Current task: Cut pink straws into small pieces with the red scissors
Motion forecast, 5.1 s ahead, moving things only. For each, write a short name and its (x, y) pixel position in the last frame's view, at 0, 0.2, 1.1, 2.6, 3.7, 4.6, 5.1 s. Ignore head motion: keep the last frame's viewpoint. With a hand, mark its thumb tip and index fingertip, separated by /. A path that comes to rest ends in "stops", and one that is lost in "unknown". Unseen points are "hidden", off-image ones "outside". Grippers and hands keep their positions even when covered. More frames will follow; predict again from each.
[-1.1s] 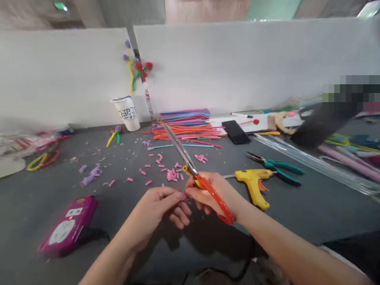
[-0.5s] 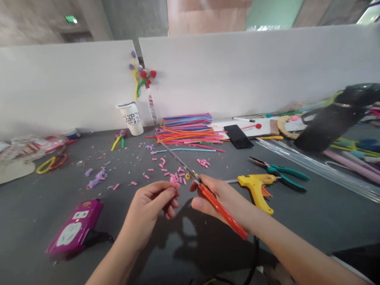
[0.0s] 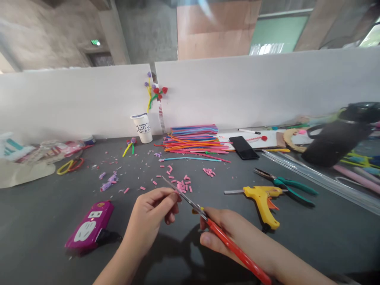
red-handled scissors: (204, 216) (205, 221) hidden (218, 215) (205, 165) (211, 172) (210, 174)
small pink straw piece: (178, 192) (178, 196) hidden (173, 203) hidden hidden hidden
right hand: (200, 238)/(206, 234) (201, 245)/(212, 243) unknown

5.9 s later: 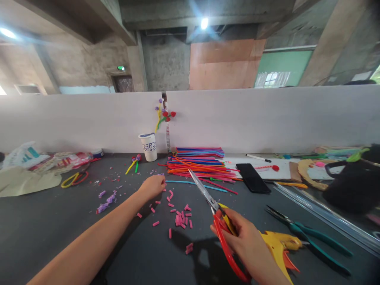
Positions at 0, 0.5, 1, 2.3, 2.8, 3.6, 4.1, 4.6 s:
red-handled scissors: (216, 208) (216, 207) (220, 205) (219, 203) (238, 202) (254, 213) (251, 216) (236, 230)
pile of cut pink straw pieces: (181, 219) (181, 219) (181, 219) (183, 223) (172, 220) (170, 217) (180, 225) (177, 223)
left hand: (166, 186)/(166, 187) (139, 213)/(144, 213) (125, 212)/(130, 212) (184, 210)/(192, 209) (194, 252)/(201, 249) (217, 211)/(220, 215) (196, 229)/(198, 232) (177, 249)/(183, 246)
right hand: (218, 228)/(216, 224) (220, 230)/(219, 226) (218, 226)/(220, 223) (223, 226)/(220, 219) (240, 224)/(236, 219) (266, 236)/(260, 229) (262, 238)/(259, 234) (242, 249)/(242, 247)

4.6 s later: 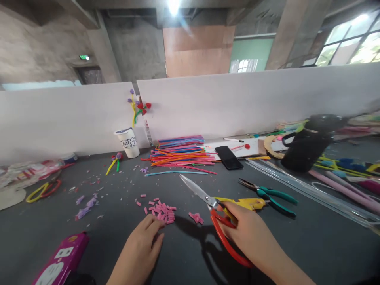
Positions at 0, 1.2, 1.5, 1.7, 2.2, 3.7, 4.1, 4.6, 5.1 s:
red-handled scissors: (213, 204) (178, 205) (201, 210) (198, 219) (197, 224) hidden (192, 226) (188, 226) (189, 227)
small pink straw piece: hidden (168, 225) (178, 237) (183, 245) (188, 256) (174, 242) (181, 246) (187, 251) (188, 251)
pile of cut pink straw pieces: (163, 211) (158, 218) stops
left hand: (163, 234)/(169, 230) (168, 235)/(170, 239) (178, 240)/(180, 245) (185, 250)/(187, 255) (188, 257)/(188, 256) (176, 244)/(172, 242) (181, 249)/(177, 245) (189, 259)/(190, 253) (190, 260)/(191, 256)
right hand: (217, 218)/(218, 217) (170, 222)/(169, 226) (187, 233)/(185, 233) (184, 245)/(186, 244) (183, 249)/(187, 246) unknown

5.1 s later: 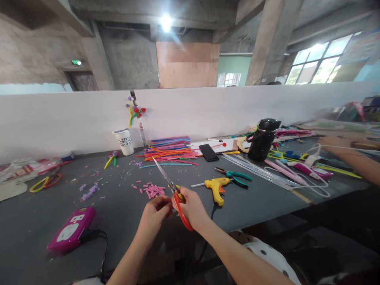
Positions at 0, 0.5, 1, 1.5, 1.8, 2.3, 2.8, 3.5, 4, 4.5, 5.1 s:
red-handled scissors: (173, 189) (174, 188) (174, 188) (174, 188) (181, 188) (183, 210) stops
small pink straw piece: (172, 203) (172, 202) (173, 202) (173, 203) (163, 194) (153, 190) stops
left hand: (173, 206)/(174, 205) (173, 206)/(174, 204) (174, 205)/(174, 204) (173, 204)/(173, 204) (163, 196)/(162, 197) (155, 194)/(155, 194) (153, 194)/(154, 194) stops
right hand: (175, 204)/(176, 202) (175, 203)/(177, 202) (175, 203)/(177, 202) (175, 203)/(176, 202) (178, 199)/(184, 198) (179, 219)/(189, 216) stops

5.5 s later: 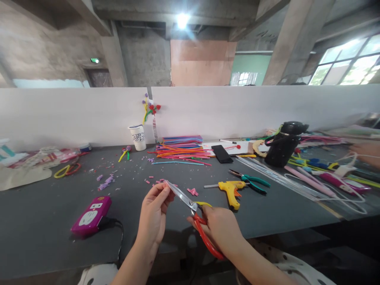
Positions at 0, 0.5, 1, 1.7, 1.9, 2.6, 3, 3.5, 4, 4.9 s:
red-handled scissors: (194, 208) (204, 182) (201, 185) (193, 200) (192, 206) (190, 208) stops
small pink straw piece: (167, 184) (190, 196) (192, 200) (172, 189) (166, 185) (163, 185) stops
left hand: (168, 188)/(169, 188) (190, 201)/(192, 204) (192, 203)/(193, 206) (173, 190)/(173, 192) (168, 189)/(169, 189) (164, 188)/(167, 188) stops
right hand: (192, 217)/(205, 219) (195, 193)/(193, 198) (195, 198)/(194, 200) (189, 210)/(197, 208) (188, 215)/(199, 214) (187, 217)/(197, 216) (187, 217)/(198, 224) (186, 219)/(198, 220) (186, 219)/(198, 219) (186, 216)/(197, 221)

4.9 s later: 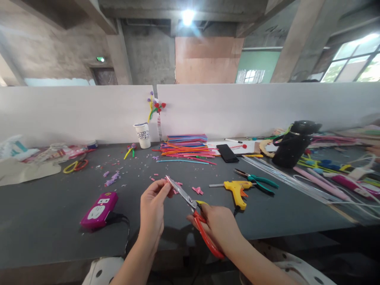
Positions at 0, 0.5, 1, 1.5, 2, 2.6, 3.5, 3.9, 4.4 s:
red-handled scissors: (195, 207) (211, 184) (205, 189) (199, 198) (197, 206) (197, 206) (203, 196) (206, 188) (215, 184)
small pink straw piece: (168, 182) (197, 197) (198, 202) (174, 184) (169, 183) (170, 183) (183, 189) (197, 202) (191, 195)
left hand: (171, 184)/(173, 186) (196, 200)/(198, 205) (198, 205)/(198, 205) (176, 186)/(177, 187) (172, 187)/(174, 188) (172, 185)/(174, 187) (184, 189)/(185, 193) (200, 206)/(202, 207) (193, 199)/(192, 201)
right hand: (191, 214)/(203, 220) (200, 196)/(199, 200) (199, 201)/(201, 204) (193, 213)/(202, 208) (193, 219)/(204, 215) (194, 217)/(205, 216) (198, 205)/(203, 210) (198, 199)/(200, 201) (202, 195)/(207, 201)

